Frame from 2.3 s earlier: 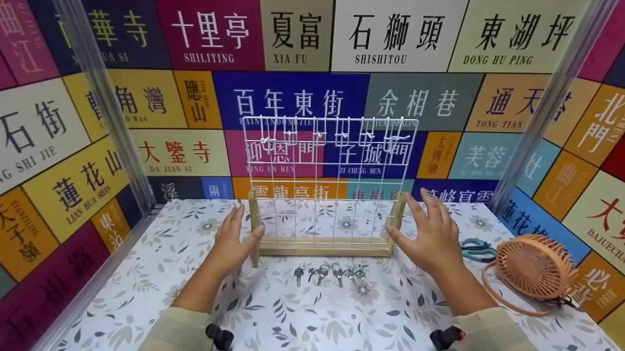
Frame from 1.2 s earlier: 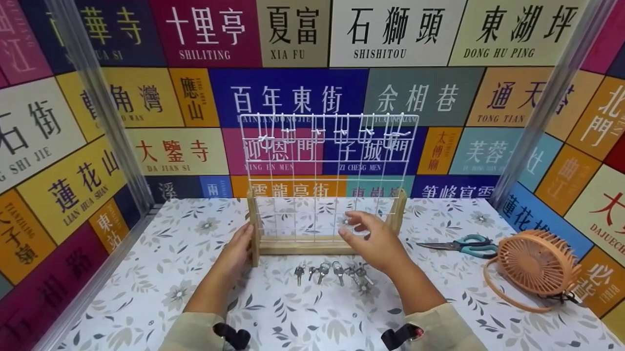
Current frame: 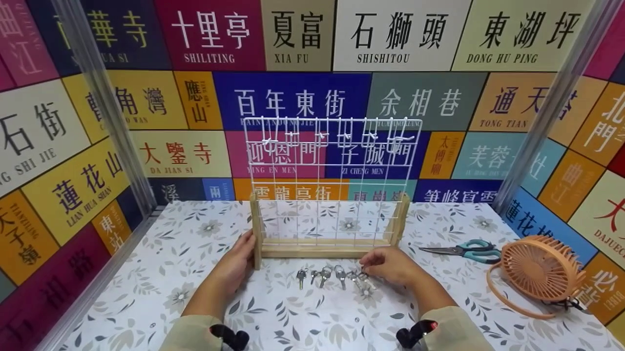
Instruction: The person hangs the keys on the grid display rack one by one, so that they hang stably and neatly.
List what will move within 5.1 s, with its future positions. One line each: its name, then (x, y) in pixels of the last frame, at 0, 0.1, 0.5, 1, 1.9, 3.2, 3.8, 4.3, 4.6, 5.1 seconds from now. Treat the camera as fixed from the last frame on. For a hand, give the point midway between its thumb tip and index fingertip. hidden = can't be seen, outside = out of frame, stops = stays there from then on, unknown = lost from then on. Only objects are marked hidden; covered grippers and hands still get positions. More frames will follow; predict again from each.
silver key on ring: (363, 278) (363, 278) (359, 250) (330, 252) (284, 186) (272, 151) stops
right hand: (370, 263) (369, 261) (365, 237) (336, 232) (290, 166) (288, 169) (337, 217) (354, 228) (356, 243) (360, 261)

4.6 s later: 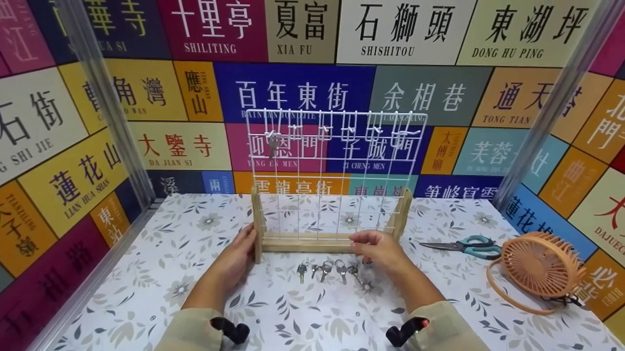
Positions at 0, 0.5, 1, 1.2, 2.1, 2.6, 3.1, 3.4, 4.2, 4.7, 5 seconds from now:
silver key on ring: (355, 272) (355, 272) (355, 270) (354, 257) (327, 236) (312, 184) (299, 155) (293, 146) (295, 138) stops
right hand: (357, 238) (361, 256) (360, 252) (358, 241) (335, 217) (317, 163) (309, 135) (306, 127) (320, 152) (352, 201) (358, 214)

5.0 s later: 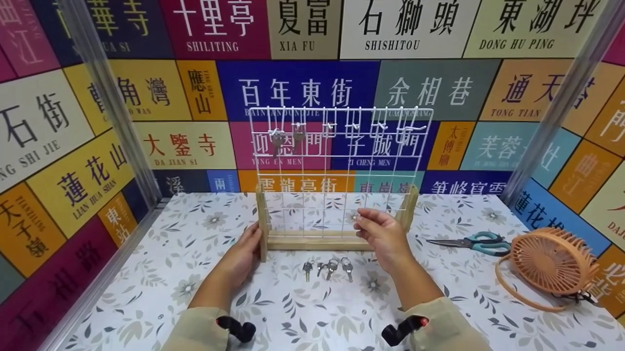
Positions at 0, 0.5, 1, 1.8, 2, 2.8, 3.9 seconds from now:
silver key on ring: (348, 268) (348, 268) (348, 268) (350, 278) (347, 262) (344, 208) (333, 145)
right hand: (363, 211) (353, 239) (350, 254) (352, 258) (351, 244) (352, 187) (344, 128)

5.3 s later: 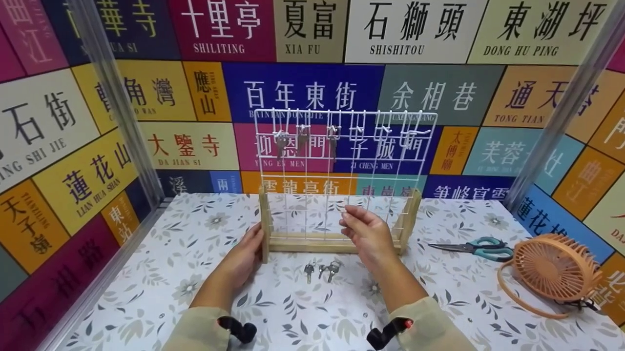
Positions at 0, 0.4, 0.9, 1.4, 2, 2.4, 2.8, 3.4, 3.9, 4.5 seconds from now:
silver key on ring: (333, 270) (333, 270) (333, 270) (332, 272) (337, 266) (350, 232) (355, 209) (361, 156) (358, 146) (355, 144)
right hand: (350, 208) (344, 228) (342, 249) (340, 258) (343, 247) (358, 211) (367, 188) (374, 139) (373, 130) (356, 173)

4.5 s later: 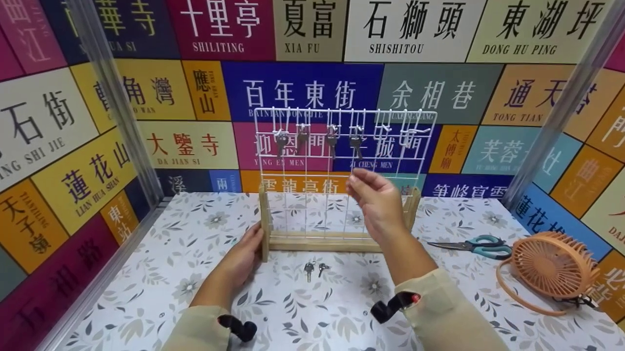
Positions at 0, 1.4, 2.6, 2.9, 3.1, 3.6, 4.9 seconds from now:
small dark key on ring: (322, 268) (322, 269) (324, 248) (328, 223) (347, 207) (378, 160) (382, 139)
right hand: (356, 171) (328, 253) (332, 236) (338, 211) (355, 193) (390, 143) (388, 145)

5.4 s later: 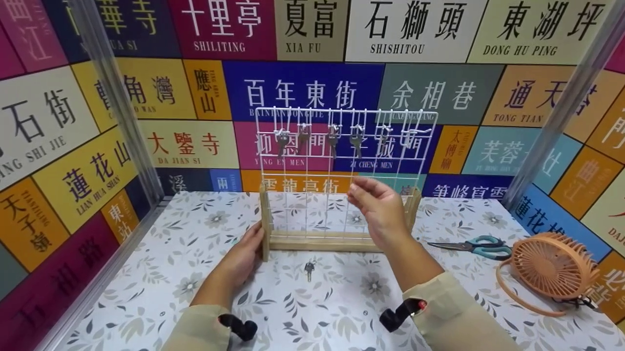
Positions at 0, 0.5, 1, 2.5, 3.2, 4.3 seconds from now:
silver key on ring: (310, 269) (310, 269) (310, 269) (333, 249) (398, 195) (423, 148)
right hand: (357, 180) (332, 216) (321, 237) (340, 230) (407, 173) (440, 126)

